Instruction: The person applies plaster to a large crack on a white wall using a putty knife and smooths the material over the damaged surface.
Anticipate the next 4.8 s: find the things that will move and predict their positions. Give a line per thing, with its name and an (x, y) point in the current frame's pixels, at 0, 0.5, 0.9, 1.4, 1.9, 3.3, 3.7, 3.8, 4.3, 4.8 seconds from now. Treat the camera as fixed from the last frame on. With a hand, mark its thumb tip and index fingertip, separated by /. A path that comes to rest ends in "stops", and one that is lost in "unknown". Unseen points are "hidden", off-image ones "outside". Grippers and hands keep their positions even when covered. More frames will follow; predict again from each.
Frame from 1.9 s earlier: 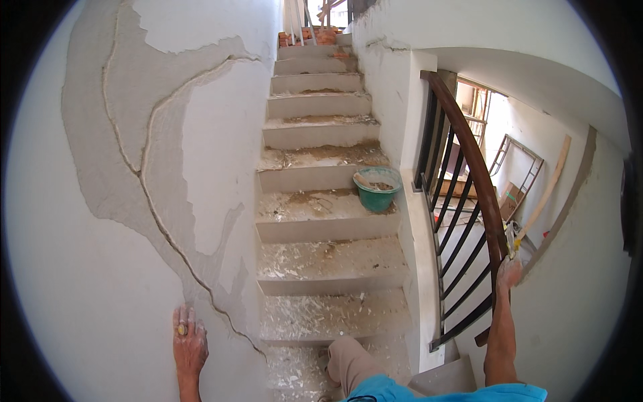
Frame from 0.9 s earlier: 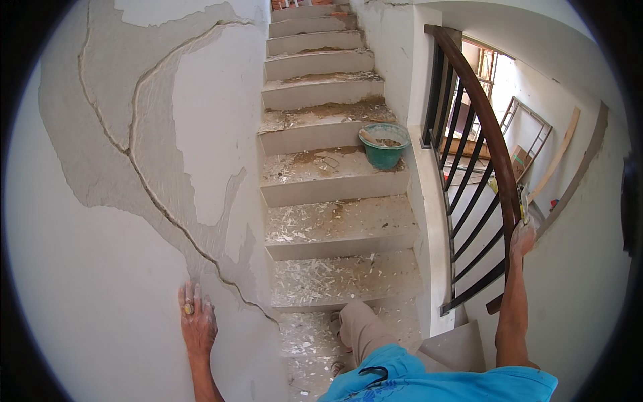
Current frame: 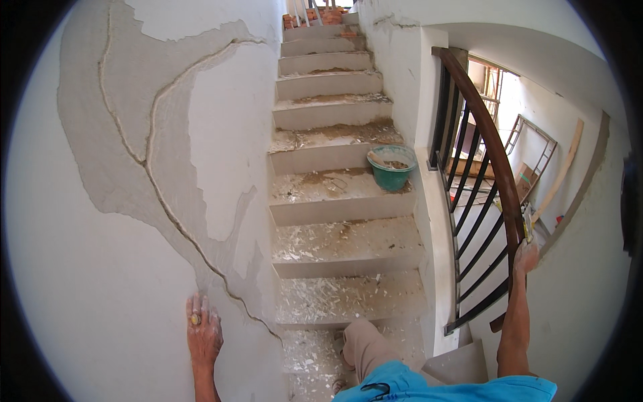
left hand: (214, 319)/(212, 315) (213, 320)/(213, 315) (213, 320)/(212, 313) (214, 320)/(213, 314) (216, 319)/(213, 313) (129, 332)/(117, 319) (120, 332)/(107, 315) (113, 333)/(102, 318) (105, 329)/(97, 318) (132, 307)/(121, 295)

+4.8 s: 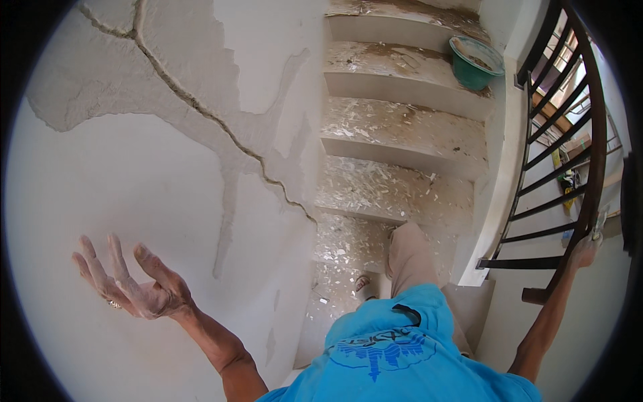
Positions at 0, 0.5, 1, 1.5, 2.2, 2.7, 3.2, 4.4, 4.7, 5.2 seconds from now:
metal putty knife with black and yellow handle: (599, 226) (456, 236) (411, 142) (328, 76) hidden hidden hidden hidden hidden hidden
left hand: (127, 241)/(109, 231) (168, 136)/(152, 113) (135, 92)/(91, 77) (159, 117)/(120, 106) (61, 174)/(32, 177) (89, 207)/(64, 208) (85, 201)/(61, 203) (63, 174)/(38, 172) stops
right hand: (592, 231)/(597, 231) (455, 244)/(456, 227) (424, 161)/(413, 145) (350, 95)/(332, 76) unknown

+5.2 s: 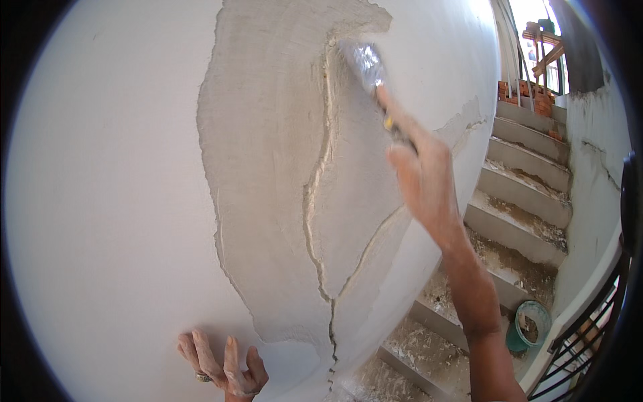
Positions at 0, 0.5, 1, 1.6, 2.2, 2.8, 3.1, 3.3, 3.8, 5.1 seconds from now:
metal putty knife with black and yellow handle: (379, 95) (386, 92) (372, 126) (369, 115) (377, 91) (386, 80) (375, 121) (377, 89) (373, 125) (377, 106)
right hand: (403, 152)/(389, 98) (405, 152)/(392, 98) (398, 173)/(383, 118) (398, 177)/(382, 115) (402, 152)/(386, 98) (408, 141)/(393, 87) (405, 178)/(386, 118) (404, 157)/(387, 101) (401, 177)/(383, 114) (400, 163)/(386, 103)

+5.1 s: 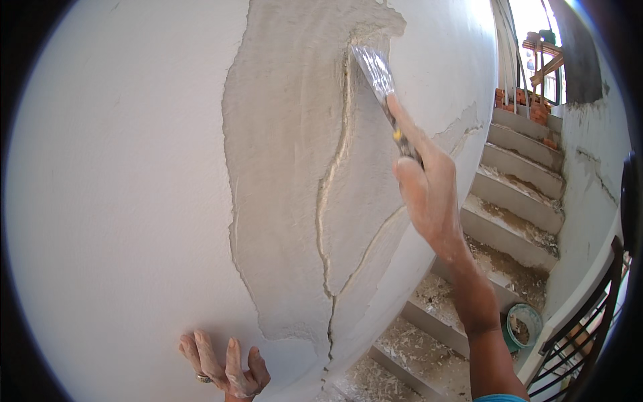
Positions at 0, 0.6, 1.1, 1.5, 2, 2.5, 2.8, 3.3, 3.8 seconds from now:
metal putty knife with black and yellow handle: (387, 106) (387, 136) (387, 120) (391, 90) (393, 79) (393, 128) (388, 162) (389, 144) (389, 138)
right hand: (407, 163)/(396, 103) (400, 193)/(396, 132) (402, 179)/(395, 119) (406, 151)/(396, 94) (406, 138)/(398, 88) (407, 181)/(401, 126) (401, 215)/(398, 159) (402, 196)/(396, 140) (403, 192)/(397, 136)

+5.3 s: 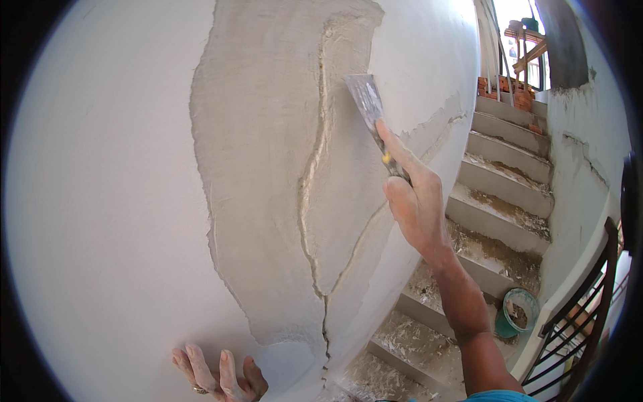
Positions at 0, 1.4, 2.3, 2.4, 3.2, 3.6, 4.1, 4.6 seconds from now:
metal putty knife with black and yellow handle: (378, 130) (387, 98) (384, 48) (386, 50) (375, 41) (374, 45) (376, 24) (375, 29)
right hand: (397, 187)/(385, 132) (404, 159)/(391, 110) (399, 104)/(390, 63) (399, 99)/(390, 58) (394, 94)/(380, 48) (394, 95)/(380, 47) (395, 72)/(382, 24) (397, 79)/(383, 35)

